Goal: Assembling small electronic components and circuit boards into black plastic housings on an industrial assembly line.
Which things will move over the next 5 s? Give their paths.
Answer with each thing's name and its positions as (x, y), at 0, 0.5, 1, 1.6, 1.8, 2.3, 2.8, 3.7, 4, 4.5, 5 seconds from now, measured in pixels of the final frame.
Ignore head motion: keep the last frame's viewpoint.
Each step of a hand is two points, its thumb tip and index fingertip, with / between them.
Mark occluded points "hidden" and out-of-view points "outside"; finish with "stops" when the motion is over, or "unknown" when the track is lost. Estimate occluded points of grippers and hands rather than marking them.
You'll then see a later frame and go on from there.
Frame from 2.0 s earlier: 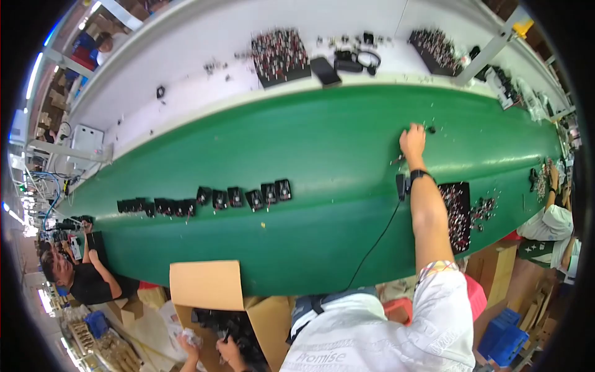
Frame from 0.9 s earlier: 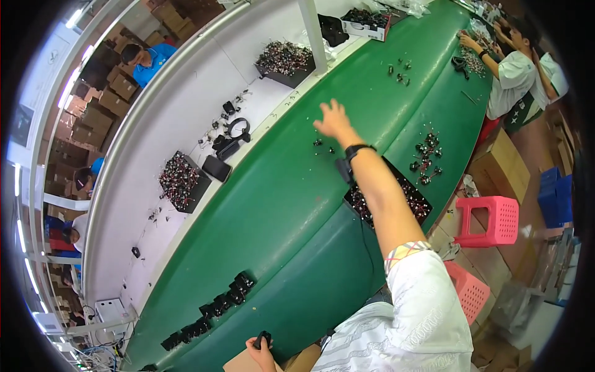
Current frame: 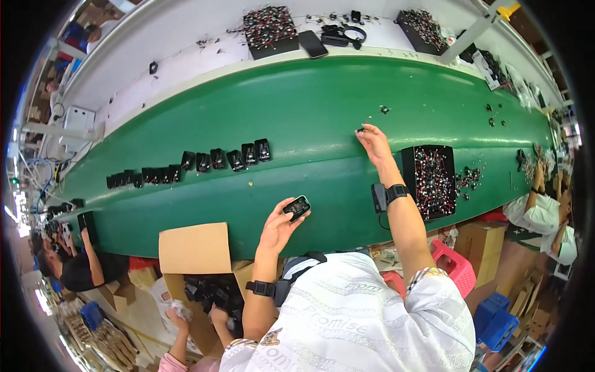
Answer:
black plastic housing: (297, 207) (279, 216) (253, 221) (220, 233) (199, 241) (208, 251) (206, 253) (226, 254) (230, 242) (256, 151) (240, 158)
small wired circuit board: (361, 130) (346, 124) (289, 186) (238, 229) (224, 236) (240, 248) (239, 252) (247, 248) (242, 241) hidden hidden
left hand: (291, 214)/(294, 199) (271, 217)/(278, 207) (257, 221)/(261, 206) (210, 211)/(229, 216) (184, 221)/(214, 227) (193, 234)/(229, 224) (188, 230)/(231, 228) (216, 223)/(247, 239) (219, 212)/(250, 222) (201, 280)/(200, 280) (234, 280)/(225, 285)
right hand: (361, 131)/(363, 126) (348, 121)/(348, 121) (294, 191)/(294, 183) (242, 230)/(241, 227) (229, 238)/(224, 233) (241, 252)/(232, 248) (235, 256)/(233, 255) (249, 252)/(243, 250) (251, 251)/(243, 241) (260, 163)/(261, 152) (265, 157)/(259, 145)

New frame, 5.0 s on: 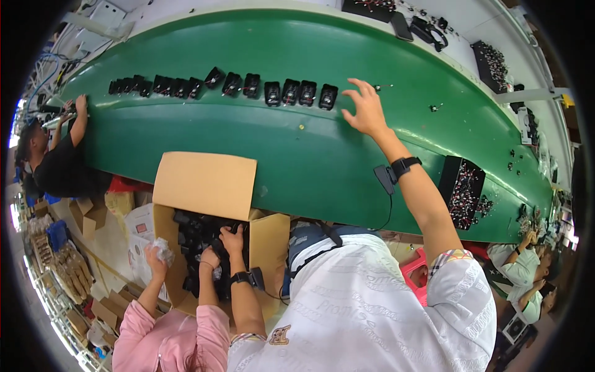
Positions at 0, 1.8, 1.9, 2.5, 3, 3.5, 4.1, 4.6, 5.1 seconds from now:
black plastic housing: hidden (353, 192) (361, 193) (367, 182) (369, 191) (370, 188) (375, 185) (371, 152) (367, 93)
small wired circuit board: (377, 88) (398, 190) (385, 210) (389, 199) (389, 210) (388, 210) (398, 196) hidden hidden
left hand: (241, 226)/(228, 229) (336, 195)/(348, 172) (346, 195)/(358, 168) (353, 185)/(364, 158) (349, 182)/(369, 167) (355, 176)/(371, 170) (364, 166)/(372, 164) (326, 163)/(332, 155) (249, 228)/(239, 225)
right hand: (346, 108)/(347, 94) (384, 185)/(386, 182) (372, 205)/(375, 199) (376, 189)/(378, 186) (383, 194)/(382, 183) (376, 200)/(375, 197) (380, 192)/(383, 185) (362, 170)/(371, 152) (370, 108)/(376, 95)

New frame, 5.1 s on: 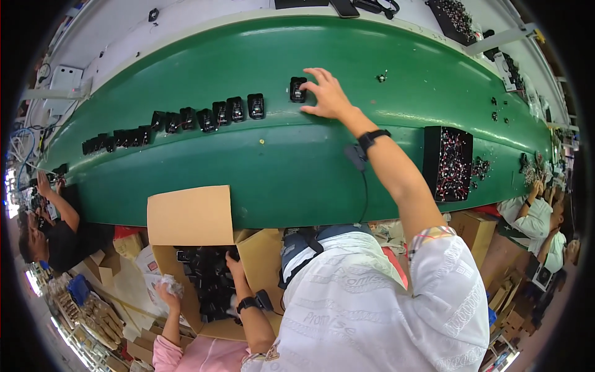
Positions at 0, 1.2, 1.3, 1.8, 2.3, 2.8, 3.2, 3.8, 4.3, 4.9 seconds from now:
black plastic housing: (233, 253) (298, 191) (300, 194) (303, 205) (307, 202) (310, 210) (292, 202) (313, 100) stops
small wired circuit board: (381, 78) (314, 197) (314, 198) (308, 213) (310, 203) hidden hidden hidden hidden hidden
left hand: (237, 252)/(227, 251) (295, 193)/(292, 145) (296, 194)/(298, 145) (293, 184)/(297, 156) (294, 174)/(298, 154) (296, 184)/(293, 146) (288, 186)/(285, 152) (240, 248)/(225, 246) (244, 247)/(239, 252) (209, 259)/(212, 261)
right hand: (308, 103)/(310, 87) (326, 186)/(326, 181) (325, 191)/(324, 185) (316, 199)/(321, 197) (320, 203)/(319, 187) (314, 211)/(317, 196) (309, 205)/(308, 185) (317, 108)/(318, 94) (393, 130)/(398, 124) (360, 159)/(359, 153)

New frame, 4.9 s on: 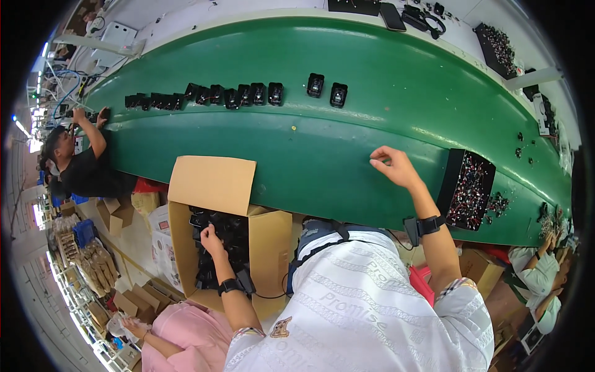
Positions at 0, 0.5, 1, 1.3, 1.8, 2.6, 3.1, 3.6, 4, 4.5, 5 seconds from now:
black plastic housing: (199, 220) (329, 182) (331, 189) (338, 185) (341, 187) (345, 183) (348, 183) (350, 183) (352, 181) (340, 188) (334, 194)
handful of wired components: (498, 205) (498, 205) (498, 205) (498, 205) (493, 193) (498, 195) (491, 190) (494, 174) (510, 138) (505, 149) hidden
left hand: (211, 224)/(213, 227) (297, 164)/(317, 159) (330, 161)/(350, 178) (339, 160)/(353, 177) (344, 165)/(349, 182) (352, 162)/(350, 178) (354, 162)/(353, 178) (356, 163)/(355, 178) (355, 161)/(356, 176) (343, 169)/(344, 183) (336, 175)/(337, 189)
right hand: (373, 163)/(375, 157) (341, 184)/(334, 164) (482, 198)/(483, 195) (492, 216)/(504, 225) (481, 191)/(492, 190) (515, 199)/(503, 185) (500, 185)/(502, 184) (498, 161)/(491, 160) (514, 127)/(508, 120) (507, 138)/(501, 136) (513, 147)/(517, 149)

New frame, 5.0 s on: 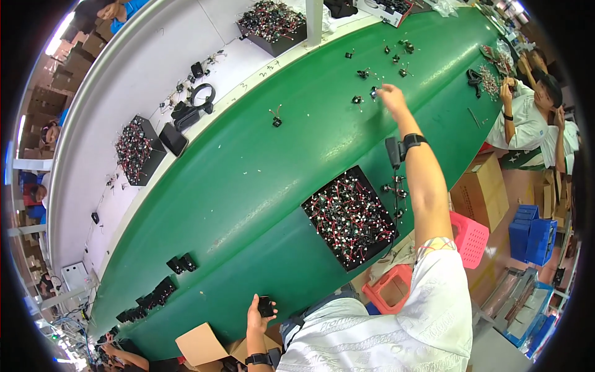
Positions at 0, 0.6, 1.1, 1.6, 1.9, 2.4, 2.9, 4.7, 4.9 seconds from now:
black plastic housing: (266, 306) (260, 303) (261, 297) (255, 288) (258, 295) (256, 298) (249, 293) (196, 242) (196, 242)
small wired circuit board: hidden (315, 136) (306, 134) (226, 339) (225, 355) (220, 359) (216, 348) hidden hidden
small wired circuit board: hidden hidden hidden hidden hidden hidden hidden (272, 194) (281, 176)
left hand: (255, 295)/(266, 299) (249, 292)/(260, 295) (242, 296)/(256, 296) (199, 329)/(209, 317) (194, 346)/(203, 331) (192, 354)/(200, 338) (194, 339)/(204, 330) (248, 344)/(242, 341) (244, 347)/(240, 345)
right hand: (378, 88)/(386, 81) (313, 137)/(314, 132) (306, 138)/(306, 132) (233, 341)/(221, 338) (232, 355)/(224, 357) (229, 357)/(222, 365) (229, 359)/(210, 352) (281, 209)/(282, 195) (281, 182)/(286, 168)

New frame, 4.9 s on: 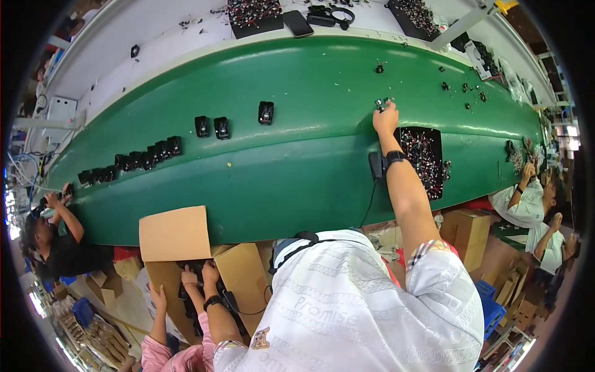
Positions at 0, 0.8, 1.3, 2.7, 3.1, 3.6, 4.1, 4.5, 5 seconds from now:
black plastic housing: hidden (188, 272) (295, 191) (294, 139) (288, 113) (273, 118) stops
black plastic housing: hidden hidden hidden hidden hidden hidden (198, 256) (257, 211) (269, 189)
small wired circuit board: (381, 107) (373, 101) (301, 201) hidden hidden hidden hidden hidden hidden
left hand: (217, 261)/(212, 258) (182, 269)/(184, 271) (266, 171)/(296, 168) (242, 185)/(244, 179) (212, 262)/(213, 262) (238, 254)/(233, 258) (206, 253)/(196, 253) (267, 214)/(253, 202) (283, 198)/(265, 173)
right hand: (379, 111)/(387, 104) (375, 103)/(371, 98) (317, 198)/(312, 194) (300, 161)/(300, 146) (293, 126)/(292, 113) (373, 111)/(382, 97) (366, 108)/(375, 96) (355, 101)/(363, 86) (330, 125)/(327, 117)

